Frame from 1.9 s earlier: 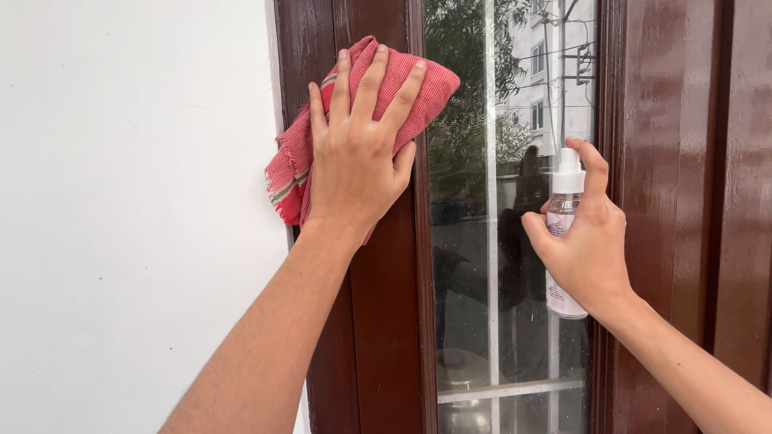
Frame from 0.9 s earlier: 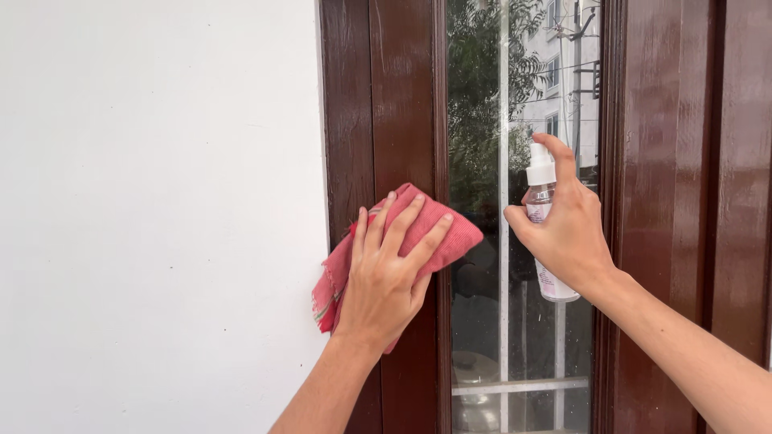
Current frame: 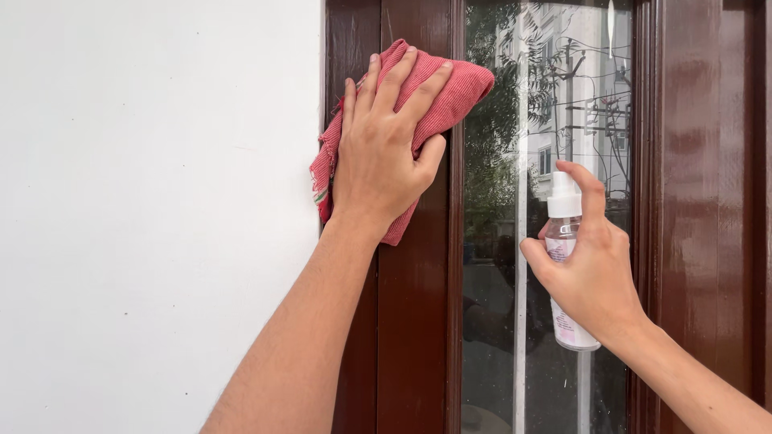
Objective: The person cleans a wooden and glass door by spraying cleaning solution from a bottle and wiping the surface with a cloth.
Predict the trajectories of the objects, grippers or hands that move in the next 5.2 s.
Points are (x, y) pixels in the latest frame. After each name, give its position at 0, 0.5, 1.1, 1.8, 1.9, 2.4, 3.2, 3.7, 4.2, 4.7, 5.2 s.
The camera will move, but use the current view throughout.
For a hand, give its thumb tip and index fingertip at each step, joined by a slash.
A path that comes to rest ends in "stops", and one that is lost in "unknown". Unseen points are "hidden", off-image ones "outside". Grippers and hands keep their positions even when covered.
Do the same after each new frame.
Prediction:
red striped cloth: (398, 127) (396, 204) (393, 301) (395, 368) (394, 370) (502, 401) (609, 430) (520, 373) (554, 383) (542, 388) (512, 413)
small clear spray bottle: (571, 260) (570, 262) (569, 263) (573, 262) (580, 262) (550, 270) (521, 325) (423, 311) (428, 320) (445, 387) (447, 393)
left hand: (430, 137)/(444, 66) (428, 216)/(439, 144) (428, 321)/(436, 253) (437, 380)/(369, 289) (432, 374)/(362, 290) (480, 399)/(494, 363) (571, 425)/(578, 419) (513, 355)/(501, 334) (450, 328)/(463, 292) (472, 396)/(399, 306) (471, 400)/(397, 337)
right hand: (534, 240)/(564, 165) (533, 241)/(565, 167) (533, 241)/(566, 166) (533, 240)/(564, 161) (539, 238)/(573, 159) (513, 253)/(553, 169) (503, 324)/(465, 261) (562, 432)/(568, 328) (567, 405)/(563, 323) (583, 372)/(548, 366) outside/(502, 377)

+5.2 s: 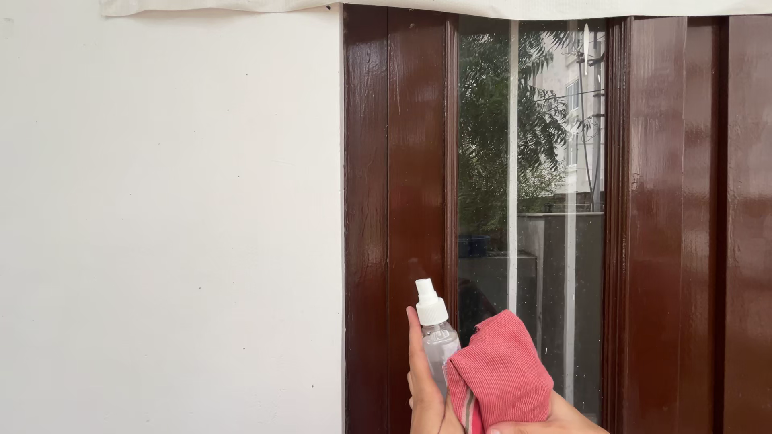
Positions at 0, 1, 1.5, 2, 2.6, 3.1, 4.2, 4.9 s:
red striped cloth: (501, 376) (504, 392) (498, 388) (506, 384) (498, 392) (497, 390) (496, 363) (550, 242)
small clear spray bottle: (443, 356) (448, 392) (441, 369) (448, 359) (452, 351) (452, 346) (412, 315) (414, 286)
left hand: (462, 361)/(403, 311) (474, 378)/(410, 301) (455, 346)/(380, 307) (428, 334)/(393, 294) (486, 355)/(416, 268) (486, 349)/(416, 267) (436, 296)/(379, 225) (429, 272)/(411, 193)
right hand: (496, 414)/(496, 349) (451, 406)/(474, 335) (470, 406)/(495, 336) (470, 403)/(494, 334) (469, 408)/(492, 338) (468, 408)/(489, 338) (481, 387)/(492, 331) (528, 249)/(563, 199)

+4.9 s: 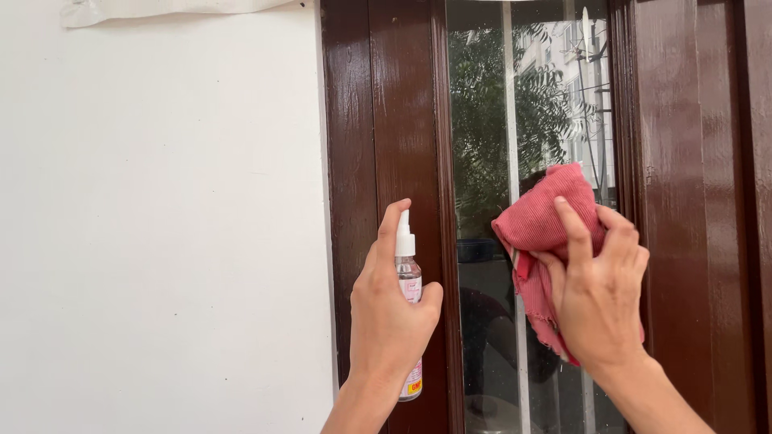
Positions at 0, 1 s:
small clear spray bottle: (408, 304) (428, 207)
left hand: (425, 287)/(400, 200) (426, 226)/(459, 155)

